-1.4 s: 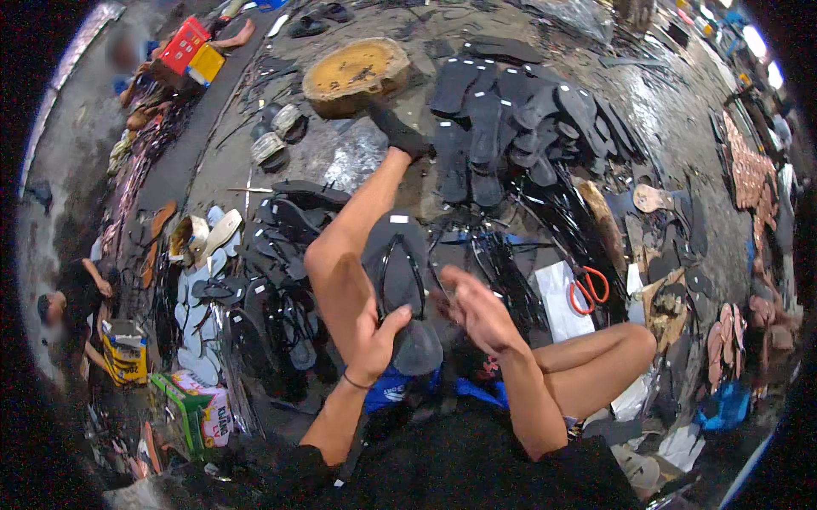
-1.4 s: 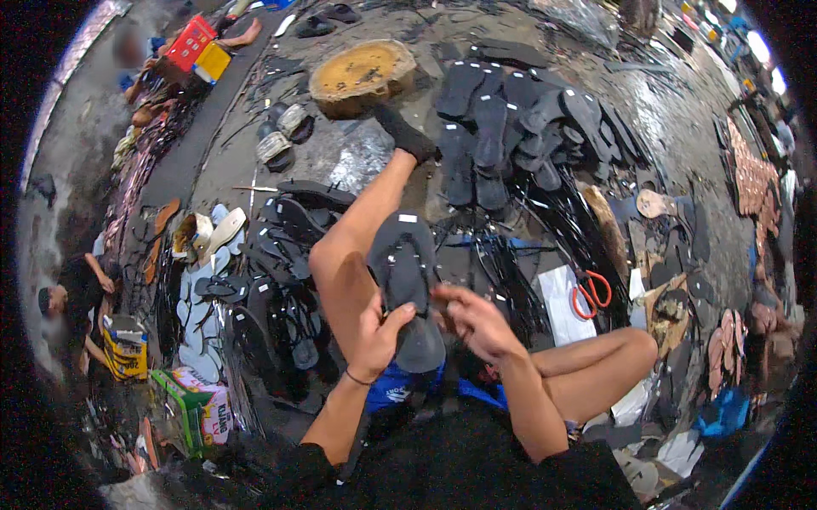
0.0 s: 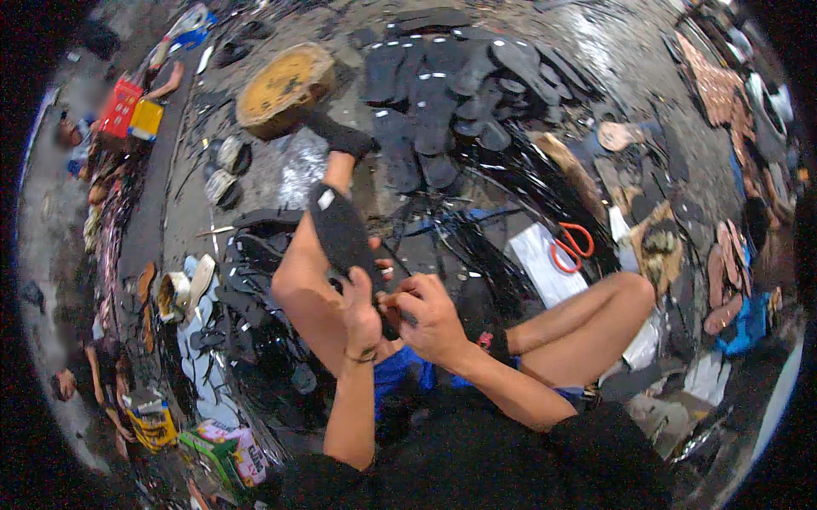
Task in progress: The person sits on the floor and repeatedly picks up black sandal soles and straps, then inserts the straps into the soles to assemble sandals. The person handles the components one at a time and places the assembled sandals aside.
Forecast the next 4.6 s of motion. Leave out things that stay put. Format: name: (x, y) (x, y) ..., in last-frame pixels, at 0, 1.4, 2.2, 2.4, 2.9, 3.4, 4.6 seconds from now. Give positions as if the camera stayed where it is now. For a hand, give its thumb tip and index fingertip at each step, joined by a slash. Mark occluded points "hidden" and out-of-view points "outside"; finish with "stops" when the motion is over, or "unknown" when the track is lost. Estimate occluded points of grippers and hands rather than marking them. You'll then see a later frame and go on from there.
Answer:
black sandal sole with white sticker: (347, 245) (331, 363) (331, 363) (345, 369) (378, 342) (385, 344) (387, 344)
glossy black sandal strap: (400, 268) (423, 285) (399, 290) (399, 288) (396, 332) (415, 319) (415, 327)
left hand: (347, 267)/(370, 245) (398, 265)/(387, 237) (397, 306)/(380, 275) (332, 337)/(282, 327) (375, 347)/(354, 320) (395, 350)/(382, 322) (401, 348)/(397, 322)
right hand: (388, 316)/(385, 295) (442, 304)/(437, 290) (414, 305)/(411, 290) (411, 307)/(404, 297) (389, 337)/(392, 324) (413, 331)/(418, 318) (423, 332)/(420, 324)

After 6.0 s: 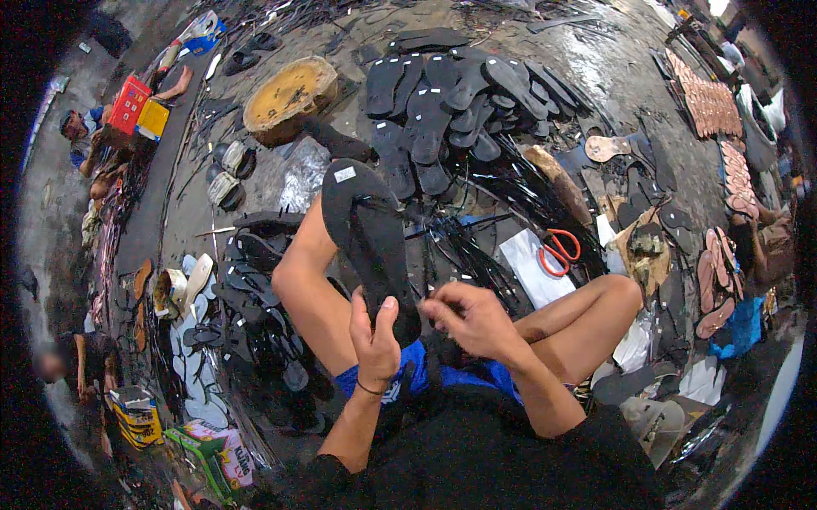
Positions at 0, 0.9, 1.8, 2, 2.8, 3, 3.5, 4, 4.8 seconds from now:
black sandal sole with white sticker: (373, 249) (395, 251) (404, 346) (411, 346) (461, 294) (455, 307) (392, 270) (275, 202) (277, 180)
glossy black sandal strap: (406, 236) (436, 244) (433, 338) (441, 339) (477, 266) (464, 275) (392, 243) (271, 188) hidden
black sandal sole with white sticker: (429, 125) (429, 125) (429, 125) (429, 125) (429, 125) (429, 125) (429, 125) (427, 120) (338, 340)
left hand: (393, 300)/(381, 278) (393, 312)/(377, 287) (416, 351)/(413, 340) (422, 351)/(418, 339) (420, 346)/(418, 311) (432, 349)/(446, 339) (408, 291)/(404, 269) (286, 208)/(262, 206) (318, 330)/(269, 311)
right hand: (427, 306)/(430, 305) (428, 294)/(438, 255) (433, 345)/(440, 338) (433, 344)/(441, 335) (473, 263)/(483, 243) (462, 257)/(461, 240) (434, 280)/(423, 275) (395, 176)/(407, 161) (468, 249)/(478, 242)

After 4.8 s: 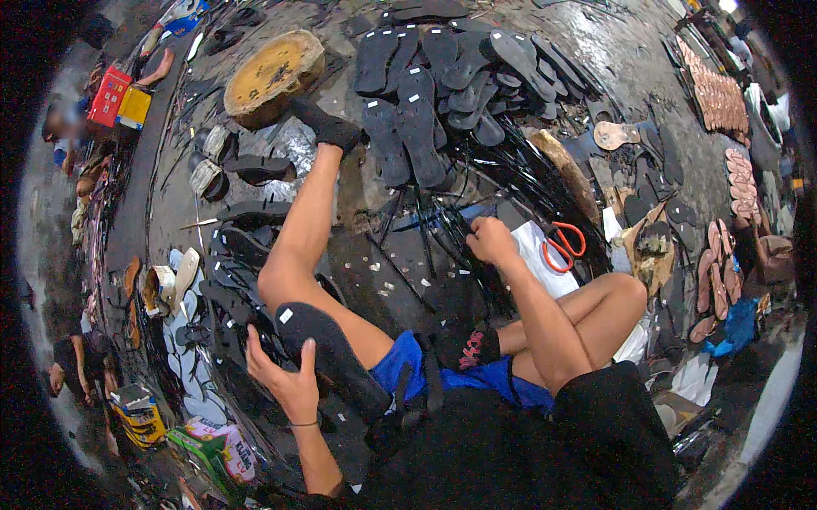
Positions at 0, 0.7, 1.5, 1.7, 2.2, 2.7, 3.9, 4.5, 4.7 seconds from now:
black sandal sole with white sticker: (329, 357) (306, 343) (309, 334) (333, 362) (367, 331) (362, 321) (420, 325) (372, 270) (370, 274)
glossy black sandal strap: (462, 227) (426, 266) (405, 282) (384, 304) (399, 327) (382, 323) (498, 305) (414, 233) (413, 242)
left hand: (309, 341)/(255, 325) (405, 249)/(398, 229) (344, 311)/(306, 292) (321, 340)/(284, 324) (371, 345)/(357, 322) (364, 338)/(349, 312) (401, 370)/(394, 351) (395, 322)/(390, 302) (400, 325)/(394, 303)
right hand: (464, 241)/(475, 232) (440, 281)/(435, 262) (423, 293)/(419, 279) (390, 315)/(389, 303) (386, 336)/(390, 322) (373, 334)/(373, 317) (469, 293)/(472, 285) (424, 315)/(429, 315) (426, 308)/(440, 304)

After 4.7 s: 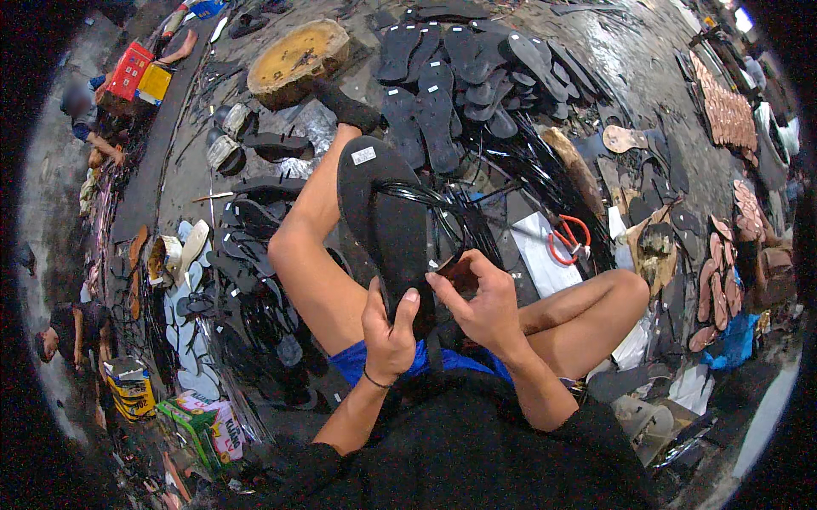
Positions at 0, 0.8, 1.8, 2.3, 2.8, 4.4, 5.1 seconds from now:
black sandal sole with white sticker: (386, 232) (388, 232) (388, 314) (402, 322) (409, 317) (256, 204) (255, 217)
glossy black sandal strap: (428, 210) (434, 209) (425, 311) (434, 326) (438, 323) (254, 187) hidden
black sandal sole with white sticker: (438, 129) (438, 129) (438, 129) (438, 129) (438, 129) (439, 106) (336, 328)
left hand: (410, 290)/(405, 270) (411, 288)/(409, 272) (406, 325)/(400, 302) (415, 332)/(411, 297) (423, 330)/(421, 298) (270, 204)/(269, 203) (319, 324)/(276, 301)
right hand: (436, 276)/(449, 273) (431, 287)/(442, 276) (435, 318)/(435, 308) (427, 329)/(432, 321) (432, 327)/(440, 316) (406, 170)/(418, 142) (479, 234)/(490, 228)

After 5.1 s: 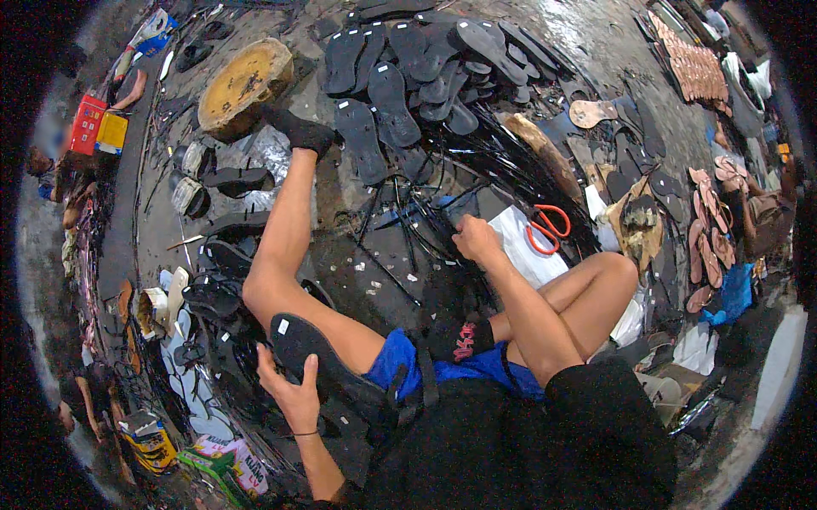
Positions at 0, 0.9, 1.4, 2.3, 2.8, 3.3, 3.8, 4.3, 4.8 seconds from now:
black sandal sole with white sticker: (325, 362) (300, 350) (300, 350) (325, 361) (358, 336) (363, 336) (359, 338) (412, 348) (414, 298)
glossy black sandal strap: (449, 224) (408, 229) (411, 259) (378, 300) (401, 329) (386, 323) (386, 328) (440, 339) (491, 289)
left hand: (309, 359)/(263, 344) (384, 222)/(379, 213) (396, 244)/(386, 223) (319, 349)/(289, 331) (368, 343)/(352, 328) (366, 347)/(359, 324) (367, 344)/(360, 320) (406, 358)/(401, 339) (416, 343)/(393, 329)
right hand: (454, 237)/(465, 228) (431, 234)/(429, 218) (414, 277)/(408, 263) (385, 309)/(377, 296) (386, 337)/(386, 322) (372, 337)/(379, 325) (375, 331)/(379, 318) (446, 357)/(430, 337) (440, 276)/(441, 265)

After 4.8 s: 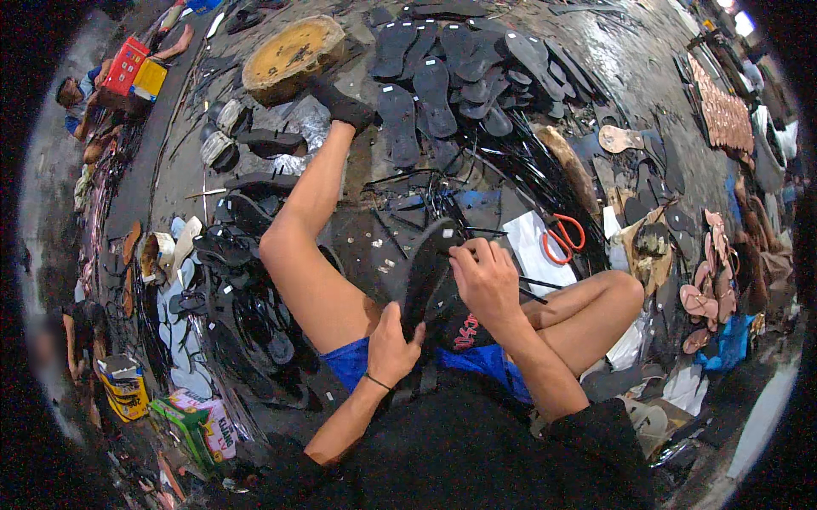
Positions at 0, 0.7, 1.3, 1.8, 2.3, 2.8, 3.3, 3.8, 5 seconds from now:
black sandal sole with white sticker: (426, 278) (382, 233) (394, 252) (356, 289) (386, 304) (382, 308) (393, 310) (455, 286) hidden
glossy black sandal strap: (504, 278) (435, 196) (441, 243) (362, 324) (420, 300) (421, 307) (426, 305) (471, 255) hidden
black sandal sole with white sticker: (398, 125) (398, 125) (398, 125) (398, 125) (398, 125) (398, 125) (398, 125) (398, 125) (299, 267)
left hand: (420, 324)/(400, 307) (401, 301)/(389, 277) (389, 311)/(378, 284) (313, 283)/(311, 269) (402, 312)/(401, 303) (395, 316)/(394, 304) (404, 321)/(400, 289) (396, 313)/(418, 309) (281, 240)/(247, 224)
right hand: (457, 258)/(460, 246) (429, 287)/(437, 278) (446, 279)/(454, 245) (441, 271)/(439, 260) (412, 310)/(423, 291) (423, 313)/(424, 302) (425, 317)/(424, 297) (494, 235)/(490, 222) (403, 226)/(411, 203)

